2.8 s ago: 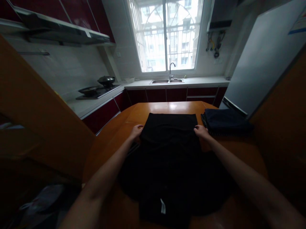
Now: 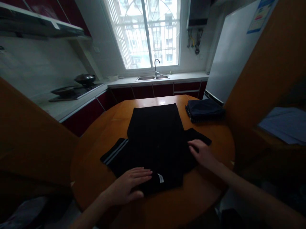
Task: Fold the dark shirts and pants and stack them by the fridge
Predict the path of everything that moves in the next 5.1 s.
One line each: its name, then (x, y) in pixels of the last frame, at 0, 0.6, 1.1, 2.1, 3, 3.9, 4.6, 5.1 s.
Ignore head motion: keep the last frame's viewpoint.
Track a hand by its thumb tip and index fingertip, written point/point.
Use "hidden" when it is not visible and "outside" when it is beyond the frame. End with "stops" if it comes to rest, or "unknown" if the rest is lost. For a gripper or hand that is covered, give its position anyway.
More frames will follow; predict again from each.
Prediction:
left hand: (144, 191)/(154, 176) (111, 155)/(108, 157) (108, 154)/(105, 150) (138, 186)/(153, 179) (142, 138)/(139, 132) (156, 125)/(157, 120) (143, 114)/(143, 111) (151, 112)/(151, 110)
right hand: (191, 148)/(188, 145) (202, 140)/(204, 142) (201, 141)/(202, 139) (185, 176)/(178, 178) (179, 131)/(182, 125) (159, 123)/(159, 119) (168, 112)/(170, 109) (165, 111)/(166, 108)

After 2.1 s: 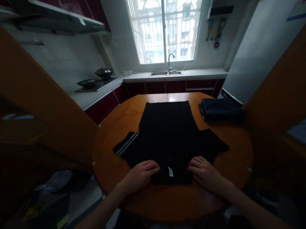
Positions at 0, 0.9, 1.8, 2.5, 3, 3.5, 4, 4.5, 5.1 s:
left hand: (148, 175)/(162, 171) (153, 132)/(150, 125) (167, 120)/(167, 116) (155, 109)/(154, 106) (163, 108)/(162, 105) (170, 113)/(170, 109) (159, 118)/(159, 114) (156, 134)/(155, 128) (164, 169)/(171, 154)
right hand: (193, 173)/(187, 174) (190, 129)/(193, 123) (169, 119)/(170, 115) (179, 108)/(181, 105) (176, 107)/(177, 104) (172, 110)/(173, 106) (176, 116)/(177, 111) (186, 130)/(185, 123) (184, 165)/(175, 153)

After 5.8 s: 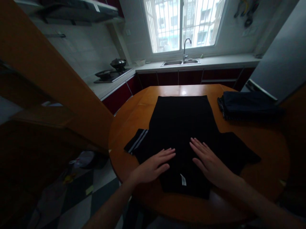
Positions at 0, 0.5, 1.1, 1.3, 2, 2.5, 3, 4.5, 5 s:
left hand: (170, 166)/(177, 154) (173, 136)/(172, 127) (152, 129)/(152, 124) (133, 138)/(129, 134) (132, 138)/(131, 140) (157, 124)/(157, 122) (150, 124)/(150, 127) (152, 131)/(154, 127) (147, 118)/(150, 120)
right hand: (194, 160)/(188, 144) (176, 140)/(176, 130) (178, 140)/(177, 132) (177, 140)/(177, 132) (178, 140)/(177, 132) (178, 140)/(177, 132) (177, 138)/(175, 133) (165, 141)/(160, 141) (164, 139)/(161, 141)

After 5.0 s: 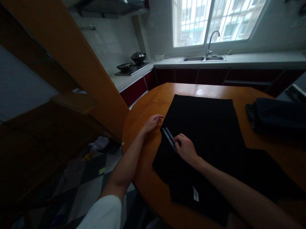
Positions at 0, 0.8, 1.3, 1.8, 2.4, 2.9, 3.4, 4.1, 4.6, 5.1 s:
left hand: (162, 116)/(164, 119) (168, 158)/(170, 141) (161, 179)/(166, 158) (154, 145)/(158, 144) (162, 156)/(166, 147) (157, 168)/(164, 158) (166, 141)/(171, 134) (157, 166)/(167, 162) (174, 169)/(185, 159) (231, 160)/(234, 155)
right hand: (178, 142)/(174, 142) (176, 142)/(175, 141) (171, 145)/(168, 136) (171, 146)/(169, 136) (171, 146)/(169, 136) (174, 143)/(171, 135) (174, 143)/(171, 134) (177, 141)/(172, 132) (204, 156)/(196, 144) (283, 173)/(283, 168)

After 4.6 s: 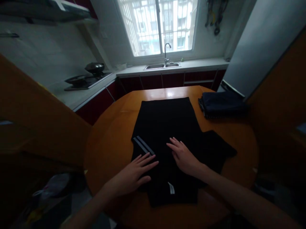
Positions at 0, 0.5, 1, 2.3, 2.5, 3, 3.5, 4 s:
left hand: (150, 176)/(159, 162) (193, 147)/(195, 142) (204, 155)/(205, 140) (191, 137)/(196, 136) (192, 139)/(197, 134) (193, 139)/(196, 134) (190, 137)/(194, 135) (194, 141)/(200, 137)
right hand: (174, 152)/(166, 144) (226, 143)/(226, 140) (224, 149)/(226, 147) (201, 127)/(198, 126) (197, 129)/(196, 129) (200, 127)/(198, 128) (201, 127)/(200, 129) (213, 126)/(208, 123)

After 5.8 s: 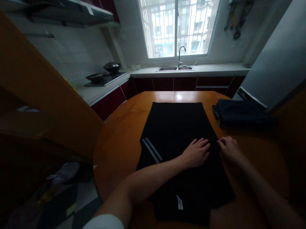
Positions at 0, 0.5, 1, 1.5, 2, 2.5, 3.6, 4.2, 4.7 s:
left hand: (209, 154)/(212, 145) (207, 152)/(211, 143) (202, 152)/(209, 143) (203, 151)/(210, 143) (197, 144)/(207, 139) (193, 140)/(200, 131) (193, 143)/(201, 134) (202, 149)/(211, 143) (203, 150)/(210, 143)
right hand: (217, 141)/(218, 145) (220, 138)/(220, 135) (214, 149)/(211, 139) (219, 200)/(213, 173) (211, 173)/(208, 155) (227, 159)/(221, 147) (208, 180)/(204, 157) (220, 153)/(214, 141) (212, 157)/(209, 143)

